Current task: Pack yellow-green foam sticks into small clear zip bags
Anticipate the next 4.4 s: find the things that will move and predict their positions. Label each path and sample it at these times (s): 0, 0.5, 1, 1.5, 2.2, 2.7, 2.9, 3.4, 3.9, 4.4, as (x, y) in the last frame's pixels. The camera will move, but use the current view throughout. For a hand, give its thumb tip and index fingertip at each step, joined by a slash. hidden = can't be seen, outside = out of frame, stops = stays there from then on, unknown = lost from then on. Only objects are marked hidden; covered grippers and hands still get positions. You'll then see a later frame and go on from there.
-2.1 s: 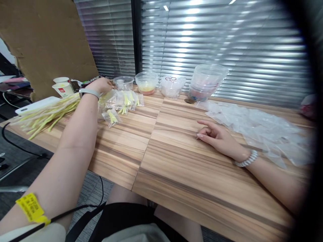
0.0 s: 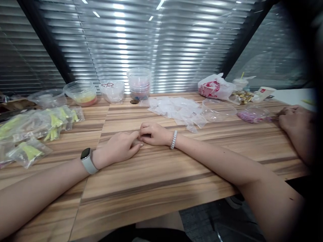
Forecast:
left hand: (140, 144)/(141, 139) (140, 144)/(143, 138) (141, 144)/(141, 139) (141, 143)/(140, 142) (142, 143)/(139, 145) (141, 144)/(138, 147) (140, 146)/(138, 148) (141, 146)/(138, 148) (142, 144)/(139, 146) (142, 143)/(140, 144)
right hand: (141, 138)/(141, 139) (148, 131)/(143, 134) (142, 132)/(141, 134) (139, 142)/(135, 135) (140, 144)/(137, 137) (141, 146)/(136, 137) (142, 146)/(136, 137) (142, 146)/(136, 138) (142, 144)/(137, 137) (139, 144)/(138, 140)

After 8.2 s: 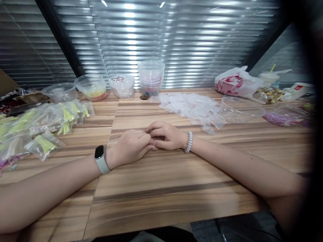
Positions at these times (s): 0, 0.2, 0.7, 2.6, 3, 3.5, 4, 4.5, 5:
bundle of pale beige sticks: hidden hidden (262, 105) (220, 70) (155, 120) (150, 127) (151, 123) (150, 120) (161, 109)
small clear zip bag: hidden hidden (156, 99) (156, 99) (156, 99) (156, 99) (154, 98) (152, 97) (146, 112)
left hand: (155, 146)/(148, 146) (156, 146)/(146, 147) (154, 146)/(149, 146) (154, 145)/(155, 146) (154, 145)/(155, 146) (143, 109)/(140, 104) unknown
right hand: (152, 145)/(148, 140) (153, 145)/(148, 141) (153, 144)/(149, 139) (215, 74)/(224, 80) (153, 120)/(154, 123) (149, 130)/(149, 128) (151, 126)/(149, 125) (152, 122)/(150, 118) (155, 117)/(162, 102)

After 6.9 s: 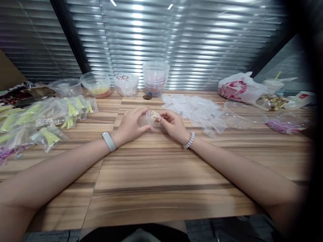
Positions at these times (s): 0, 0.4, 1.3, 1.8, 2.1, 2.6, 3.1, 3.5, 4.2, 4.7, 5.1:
bundle of pale beige sticks: (156, 117) (153, 120) (154, 123) hidden hidden hidden hidden (149, 122) (146, 127) (145, 127) (148, 128)
small clear zip bag: (152, 119) (151, 120) (154, 123) (154, 126) (154, 126) (154, 125) (151, 123) (149, 120) (147, 126) stops
left hand: (152, 126)/(150, 109) (153, 127)/(149, 108) (155, 131)/(153, 113) (156, 133)/(156, 115) (156, 134)/(155, 115) (155, 133)/(155, 112) (155, 133)/(151, 108) (143, 110)/(146, 110) (150, 119)/(144, 126) (149, 118)/(144, 125) (150, 117)/(146, 124)
right hand: (158, 118)/(157, 117) (157, 123)/(155, 120) (159, 121)/(154, 119) (159, 122)/(155, 121) (158, 124)/(156, 121) (157, 124)/(156, 121) (155, 127)/(152, 113) (157, 122)/(160, 109) (156, 124)/(156, 110) stops

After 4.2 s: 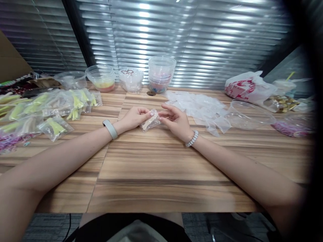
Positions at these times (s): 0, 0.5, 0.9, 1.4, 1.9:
bundle of pale beige sticks: (149, 122) (148, 122) (151, 123) (159, 111) (159, 111)
small clear zip bag: (151, 120) (150, 120) (151, 119) (160, 107) (159, 108)
right hand: (159, 119)/(161, 106) (158, 120)/(159, 108) (159, 119)/(161, 108) (167, 110)/(173, 103) (168, 109)/(174, 100)

